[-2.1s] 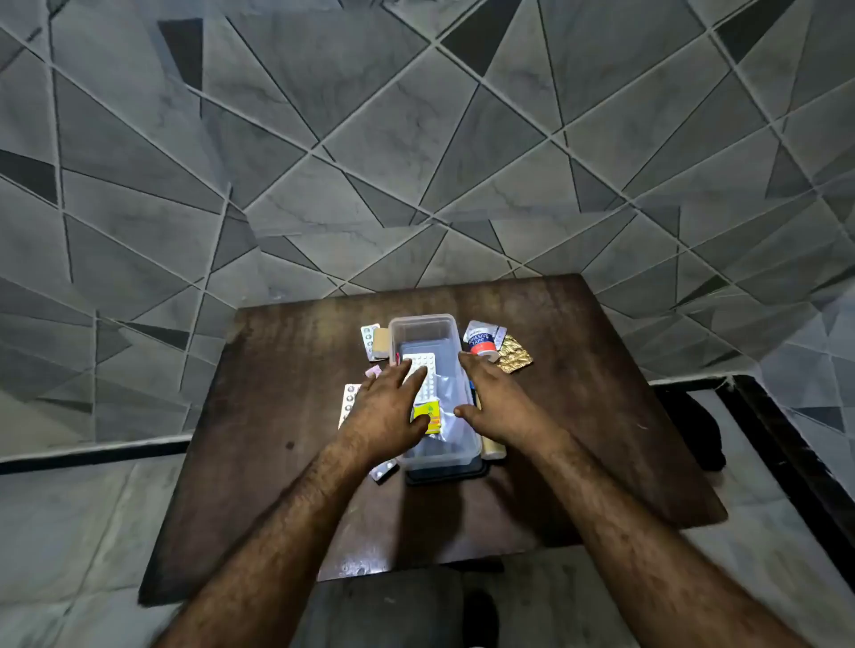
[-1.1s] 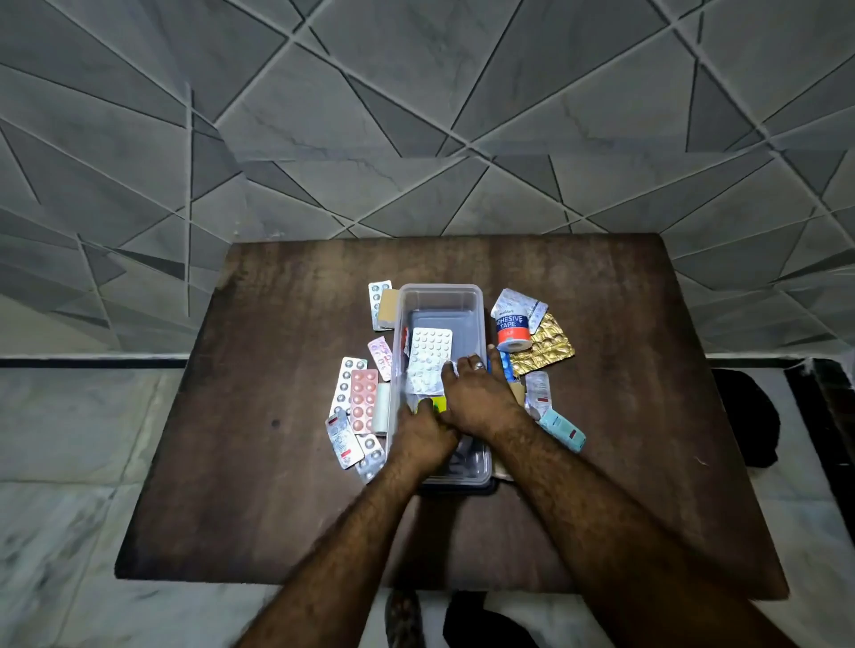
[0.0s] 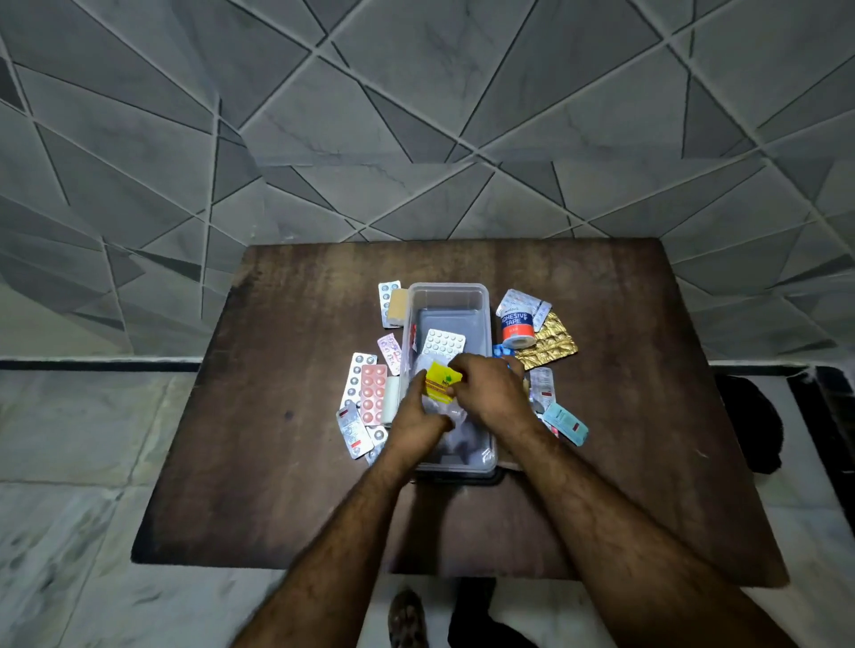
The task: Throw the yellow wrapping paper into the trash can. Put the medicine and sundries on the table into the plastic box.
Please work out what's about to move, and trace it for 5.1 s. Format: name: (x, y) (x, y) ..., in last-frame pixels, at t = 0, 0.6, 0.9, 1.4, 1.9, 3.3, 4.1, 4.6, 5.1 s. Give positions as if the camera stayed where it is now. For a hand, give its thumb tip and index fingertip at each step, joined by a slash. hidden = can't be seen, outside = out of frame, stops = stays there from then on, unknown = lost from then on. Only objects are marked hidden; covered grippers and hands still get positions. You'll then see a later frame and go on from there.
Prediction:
yellow and clear wrapper: (442, 385) (522, 391) (650, 414) outside outside (783, 418) hidden hidden hidden
left hand: (455, 423)/(445, 377) (521, 411)/(526, 406) (654, 434)/(610, 387) outside outside (804, 410)/(801, 414) outside (683, 329)/(668, 300) (461, 385)/(445, 361)
right hand: (454, 383)/(449, 366) (532, 414)/(527, 395) (674, 450)/(674, 433) outside outside (802, 422)/(793, 416) outside (734, 340)/(735, 322) (515, 373)/(516, 354)

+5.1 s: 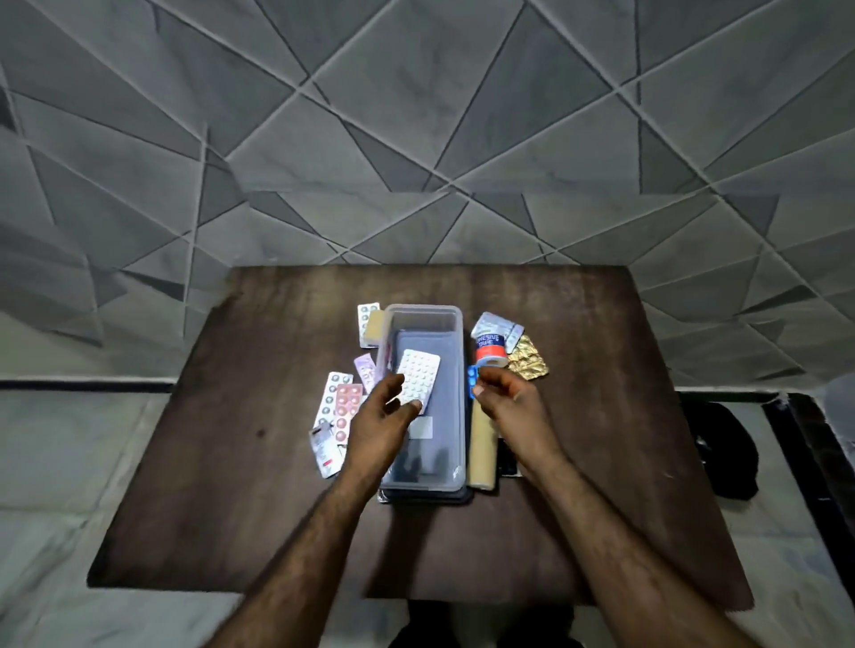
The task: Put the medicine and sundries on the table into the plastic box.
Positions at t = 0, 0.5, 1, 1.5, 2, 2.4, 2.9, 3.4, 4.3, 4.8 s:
white gauze roll: (359, 420) (359, 420) (358, 414) (347, 401) (364, 417) (377, 431) (394, 448) stops
long tan bandage roll: (482, 446) (482, 446) (473, 428) (478, 399) (427, 417) (432, 406) (431, 440) stops
short tan bandage roll: (374, 326) (374, 326) (374, 326) (374, 326) (374, 326) (374, 326) (374, 326) (374, 326) (363, 292) (404, 330)
red and blue adhesive tape roll: (490, 349) (490, 349) (490, 349) (490, 349) (490, 349) (490, 349) (490, 349) (470, 345) (444, 302) (425, 334)
left hand: (419, 403)/(405, 379) (337, 439)/(335, 412) (361, 432)/(352, 415) (354, 411)/(332, 392) (405, 437)/(400, 396) (404, 445)/(393, 419) (357, 359)/(357, 347) (356, 361)/(355, 321) (364, 326)/(359, 276) (397, 353)/(403, 320)
right hand: (471, 390)/(473, 372) (463, 425)/(465, 408) (460, 436)/(485, 422) (458, 407)/(497, 375) (406, 436)/(417, 378) (427, 430)/(424, 427) (466, 362)/(463, 354) (468, 358)/(468, 321) (437, 317)/(447, 278) (424, 344)/(427, 314)

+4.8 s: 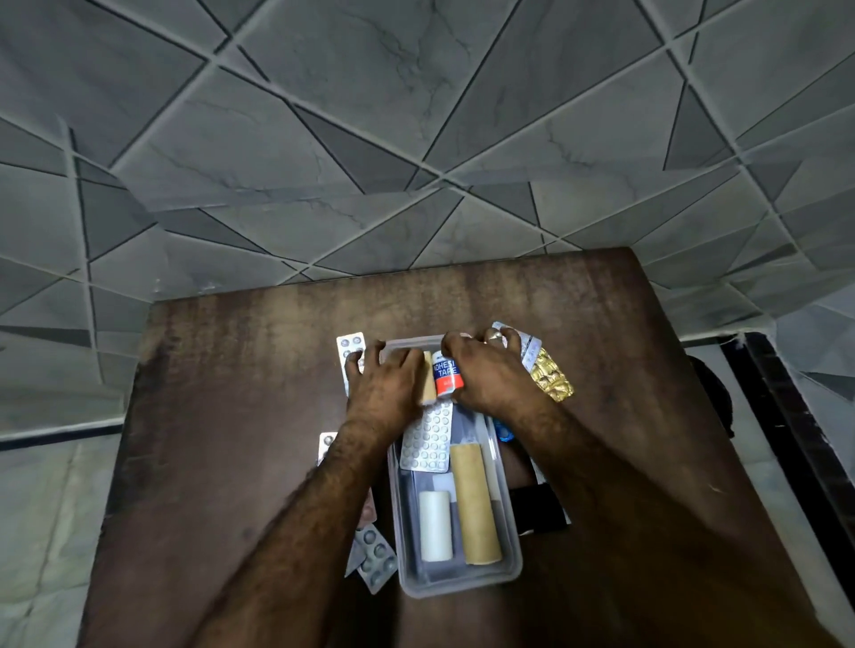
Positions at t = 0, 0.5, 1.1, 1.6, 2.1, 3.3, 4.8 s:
short tan bandage roll: (425, 378) (412, 377) (409, 386) stops
small lilac blister pack: hidden hidden (376, 433) (362, 414) (417, 432) (417, 460) (417, 460)
blue blister pack: (504, 430) (504, 430) (498, 425) (512, 419) (502, 407) (437, 420) (437, 420)
pink pill blister pack: (367, 509) (367, 509) (367, 509) (367, 509) (367, 509) (367, 509) (353, 476)
left hand: (418, 404)/(417, 359) (418, 379)/(418, 347) (383, 450)/(377, 403) (385, 430)/(351, 376) (421, 452)/(407, 363) (404, 433)/(398, 396) (347, 474)/(335, 462)
right hand: (452, 391)/(449, 351) (450, 383)/(449, 341) (513, 432)/(492, 393) (526, 418)/(516, 394) (498, 415)/(502, 376) (465, 393)/(456, 378) (549, 452)/(551, 456)

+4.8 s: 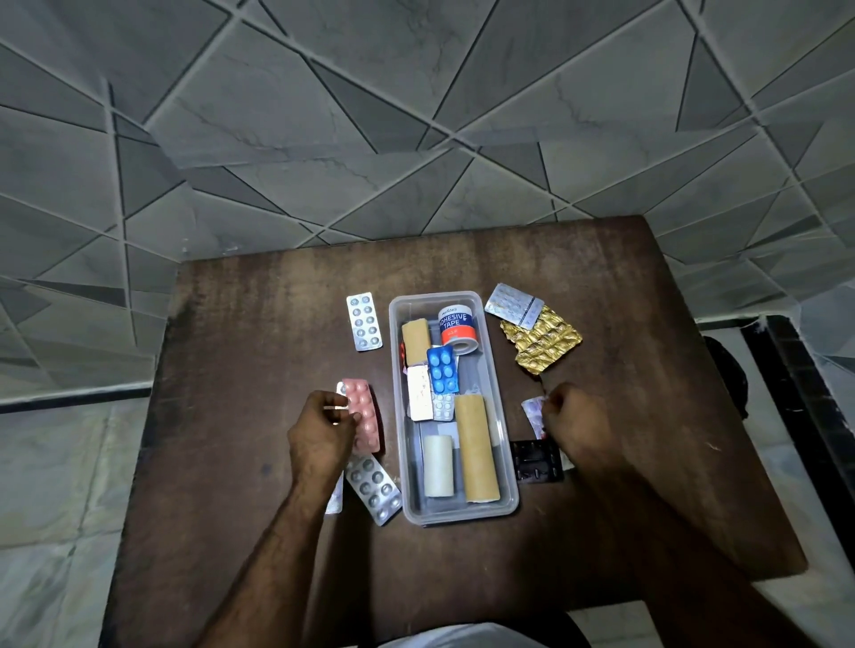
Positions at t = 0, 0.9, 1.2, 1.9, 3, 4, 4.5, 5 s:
pink pill blister pack: (362, 414) (426, 426) (427, 426) (435, 435) (445, 439) stops
small gold blister pack with silver back: (542, 387) (509, 398) (513, 395) (460, 412) stops
long silver blister pack: (342, 391) (342, 391) (342, 391) (342, 391) (351, 405) (433, 356) (472, 386) (472, 386)
silver blister strip with red print: (538, 418) (538, 418) (538, 418) (538, 418) (545, 408) (461, 351) (431, 386) (431, 386)
left hand: (357, 415)/(346, 404) (408, 420)/(412, 407) (409, 417)/(413, 405) (416, 410)/(415, 400) (360, 426)/(337, 426) (432, 396)/(433, 384) (377, 392)/(375, 384) (390, 486)/(371, 439)
right hand: (549, 404)/(551, 409) (500, 414)/(521, 399) (513, 399)/(523, 406) (474, 406)/(472, 407) (544, 427)/(560, 424) (469, 361)/(474, 347) (504, 372)/(500, 362) (556, 460)/(582, 428)

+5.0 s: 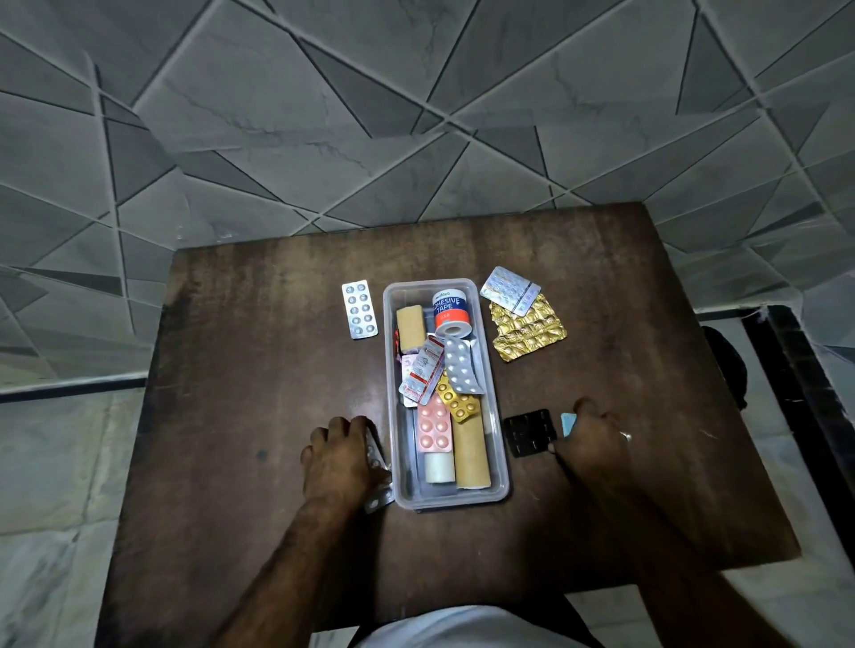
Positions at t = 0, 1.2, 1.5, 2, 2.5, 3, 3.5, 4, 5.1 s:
large silver round-pill blister pack: (377, 468) (389, 426) (434, 457) stops
teal blister pack: (569, 424) (474, 415) (466, 439) (455, 437) stops
silver blister strip with red print: (321, 477) (321, 477) (321, 477) (321, 477) (330, 456) (389, 354) (425, 351) (427, 367) (427, 367)
dark foil blister pack: (529, 433) hidden hidden (526, 436) (534, 432) (515, 362) (453, 364) stops
silver ten-pill blister pack: (359, 309) (359, 309) (359, 309) (359, 309) (359, 309) (359, 309) (359, 309) (360, 299) (377, 253)
wide silver-blue blister pack: (510, 291) (510, 291) (510, 291) (510, 291) (510, 291) (510, 291) (510, 291) (506, 278) (465, 243)
left hand: (384, 471)/(366, 426) (366, 382)/(374, 366) (425, 406)/(434, 398) (345, 435)/(327, 425) (345, 471)/(317, 455) (411, 364)/(376, 348) (433, 354)/(402, 333) (362, 307)/(339, 316) (377, 306)/(371, 293)
right hand: (550, 447)/(576, 415) (476, 404)/(481, 391) (470, 425)/(468, 420) (520, 437)/(531, 402) (525, 461)/(554, 417) (526, 349)/(535, 335) (453, 352)/(462, 333) (504, 306)/(522, 284) (454, 286)/(485, 270)

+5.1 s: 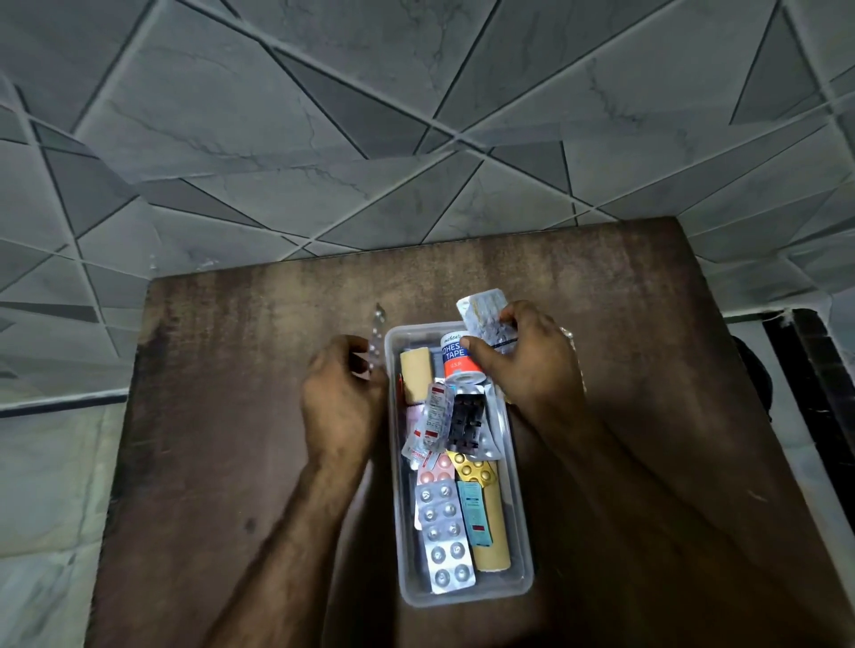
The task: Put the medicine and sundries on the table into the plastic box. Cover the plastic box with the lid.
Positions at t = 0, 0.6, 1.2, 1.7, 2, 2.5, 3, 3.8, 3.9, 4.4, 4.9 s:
silver ten-pill blister pack: (377, 338) (411, 387) (404, 467) stops
wide silver-blue blister pack: (488, 318) (447, 380) (447, 441) stops
large gold blister pack: (572, 354) (572, 354) (540, 364) (565, 362) (538, 392) (460, 506) (456, 545) (437, 629) stops
clear plastic box: (456, 460) (456, 460) (456, 460) (456, 460) (456, 460) (456, 460) (457, 462) (417, 463) (424, 461) (452, 462) (444, 475)
blue-gray plastic lid: hidden hidden hidden hidden hidden hidden hidden (512, 454) (526, 449) (564, 425) (482, 445)
left hand: (378, 365)/(371, 351) (421, 385)/(410, 373) (423, 417)/(415, 389) (395, 420)/(399, 403) (405, 422)/(406, 412) (391, 448)/(388, 431) (404, 475)/(401, 446) (361, 479)/(361, 445) (365, 477)/(367, 446) (397, 472)/(398, 443) (419, 423)/(427, 437)
right hand: (468, 341)/(503, 317) (434, 380)/(462, 360) (509, 387)/(572, 352) (581, 351)/(587, 337) (558, 348)/(562, 330) (460, 426)/(458, 393) (490, 420)/(487, 400) (532, 446)/(550, 451) (547, 435)/(560, 433) (575, 426)/(581, 402) (440, 461)/(447, 433)

